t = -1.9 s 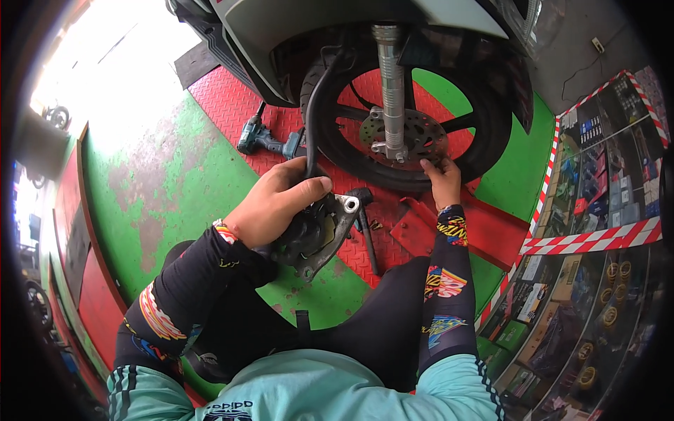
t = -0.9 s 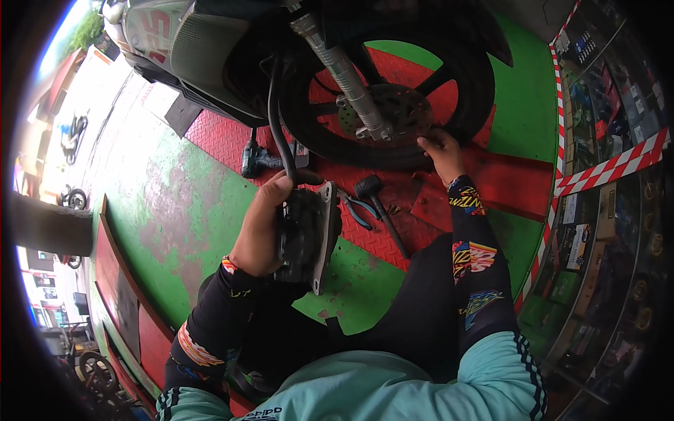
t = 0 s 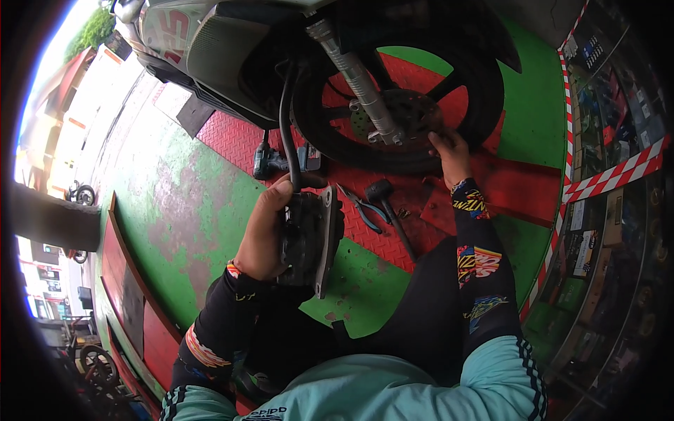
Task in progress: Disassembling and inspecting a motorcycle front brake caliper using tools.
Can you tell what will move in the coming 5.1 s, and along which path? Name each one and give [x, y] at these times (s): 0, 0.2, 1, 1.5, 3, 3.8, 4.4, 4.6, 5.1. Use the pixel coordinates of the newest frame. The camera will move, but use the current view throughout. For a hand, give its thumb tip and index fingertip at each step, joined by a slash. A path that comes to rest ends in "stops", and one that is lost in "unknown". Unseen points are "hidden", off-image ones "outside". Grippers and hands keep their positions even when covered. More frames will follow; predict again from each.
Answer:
left hand: [280, 183]/[320, 182] [277, 180]/[322, 182] [275, 186]/[331, 176] [281, 187]/[332, 176] [274, 187]/[335, 175] [257, 175]/[339, 167] [260, 177]/[343, 168] [258, 179]/[339, 170] [259, 182]/[338, 172]
right hand: [430, 135]/[431, 132] [431, 128]/[432, 126] [430, 129]/[430, 127] [431, 129]/[431, 128] [437, 130]/[434, 127] [448, 136]/[444, 129] stops

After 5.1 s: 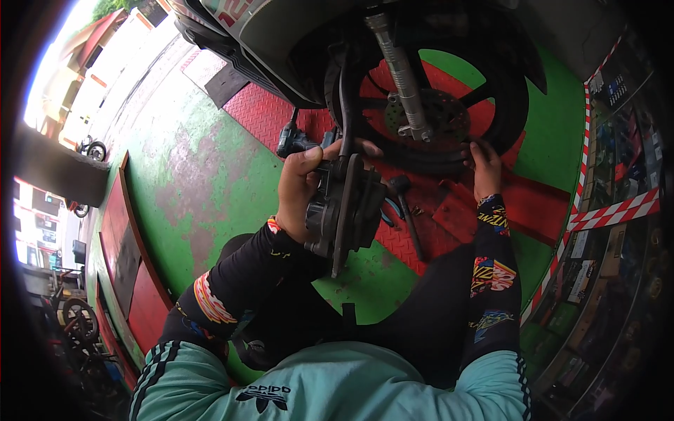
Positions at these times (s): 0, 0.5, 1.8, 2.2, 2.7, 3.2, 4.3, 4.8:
black brake caliper with metal bracket: [345, 209] [348, 211] [319, 205] [341, 209] [343, 210] [343, 210] [346, 209] [350, 204]
left hand: [303, 143]/[375, 150] [314, 150]/[377, 150] [287, 141]/[365, 138] [302, 136]/[368, 144] [317, 147]/[367, 145] [314, 148]/[366, 151] [347, 172]/[350, 154] [348, 177]/[341, 142]
right hand: [475, 145]/[471, 139] [474, 145]/[472, 141] [475, 144]/[474, 145] [456, 153]/[455, 158] [450, 155]/[453, 168] [412, 180]/[423, 184] [382, 202]/[385, 201] [386, 215]/[385, 213]

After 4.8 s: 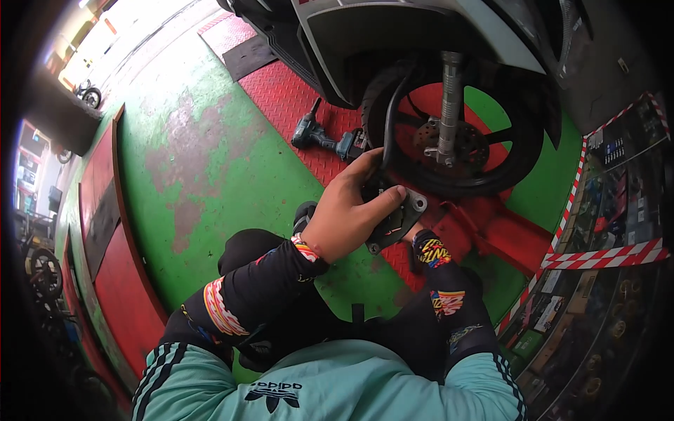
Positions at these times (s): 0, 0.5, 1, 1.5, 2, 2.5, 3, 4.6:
black brake caliper with metal bracket: [394, 215] [386, 220] [395, 230] [386, 217] [376, 217] [382, 214] [379, 214] [390, 223]
blue-handled needle-nose pliers: hidden [433, 198] [486, 233] [475, 252] [475, 253] [476, 261] [467, 255] [486, 273]
left hand: [401, 191]/[393, 154] [379, 188]/[393, 162] [379, 180]/[409, 160] [396, 153]/[431, 156] [388, 143]/[430, 156] [382, 144]/[433, 158] [384, 148]/[426, 160] [388, 155]/[437, 157]
right hand: [390, 224]/[389, 221] [413, 237]/[407, 220] [444, 256]/[440, 237] [449, 280]/[441, 263] [473, 281]/[469, 271] [489, 288]/[484, 276] [504, 283]/[497, 269] [494, 310]/[489, 292]

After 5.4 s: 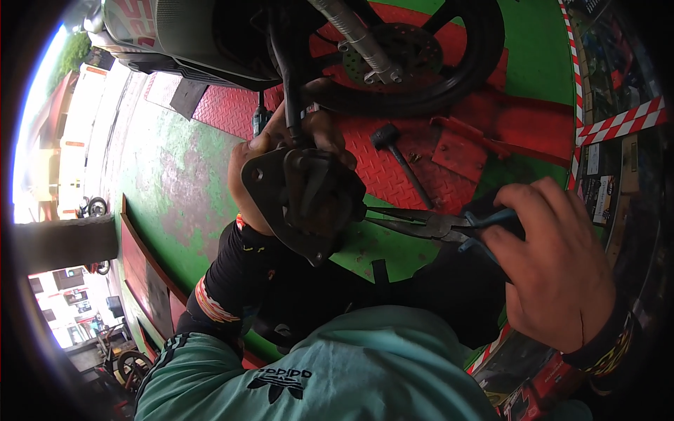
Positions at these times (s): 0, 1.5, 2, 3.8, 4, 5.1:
black brake caliper with metal bracket: [307, 200] [298, 200] [298, 201] [298, 197] [326, 185] [333, 167]
blue-handled needle-nose pliers: [442, 227] [418, 229] [414, 232] [439, 175] [416, 186] [421, 142]
left hand: [245, 138]/[323, 84] [232, 154]/[308, 90] [236, 148]/[307, 94] [234, 131]/[308, 90] [272, 124]/[319, 93] [324, 149]/[298, 124]
right hand: [527, 273]/[506, 235] [504, 271]/[491, 248] [489, 268]/[491, 254] [454, 220]/[444, 212] [430, 200]/[429, 198] [438, 170]/[421, 161]

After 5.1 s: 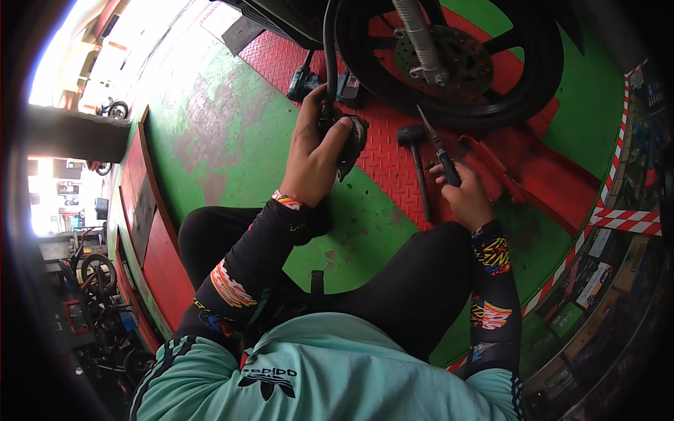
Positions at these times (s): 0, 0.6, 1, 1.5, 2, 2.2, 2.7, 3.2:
black brake caliper with metal bracket: [348, 143] [337, 147] [303, 124] [290, 123] [291, 128] [290, 127] [289, 127] [284, 128]
blue-handled needle-nose pliers: [441, 154] [400, 138] [399, 156] [367, 186] [356, 180] [354, 180] [346, 183] [319, 175]
left hand: [345, 123]/[330, 92] [339, 178]/[343, 94] [274, 93]/[327, 88] [257, 92]/[314, 83] [256, 96]/[317, 85] [254, 97]/[315, 86] [247, 99]/[308, 81] [238, 107]/[301, 81]
right hand: [448, 186]/[435, 171] [399, 186]/[383, 148] [406, 208]/[387, 173] [389, 228]/[386, 203] [382, 225]/[378, 200] [381, 230]/[377, 205] [372, 250]/[368, 219] [325, 227]/[336, 227]

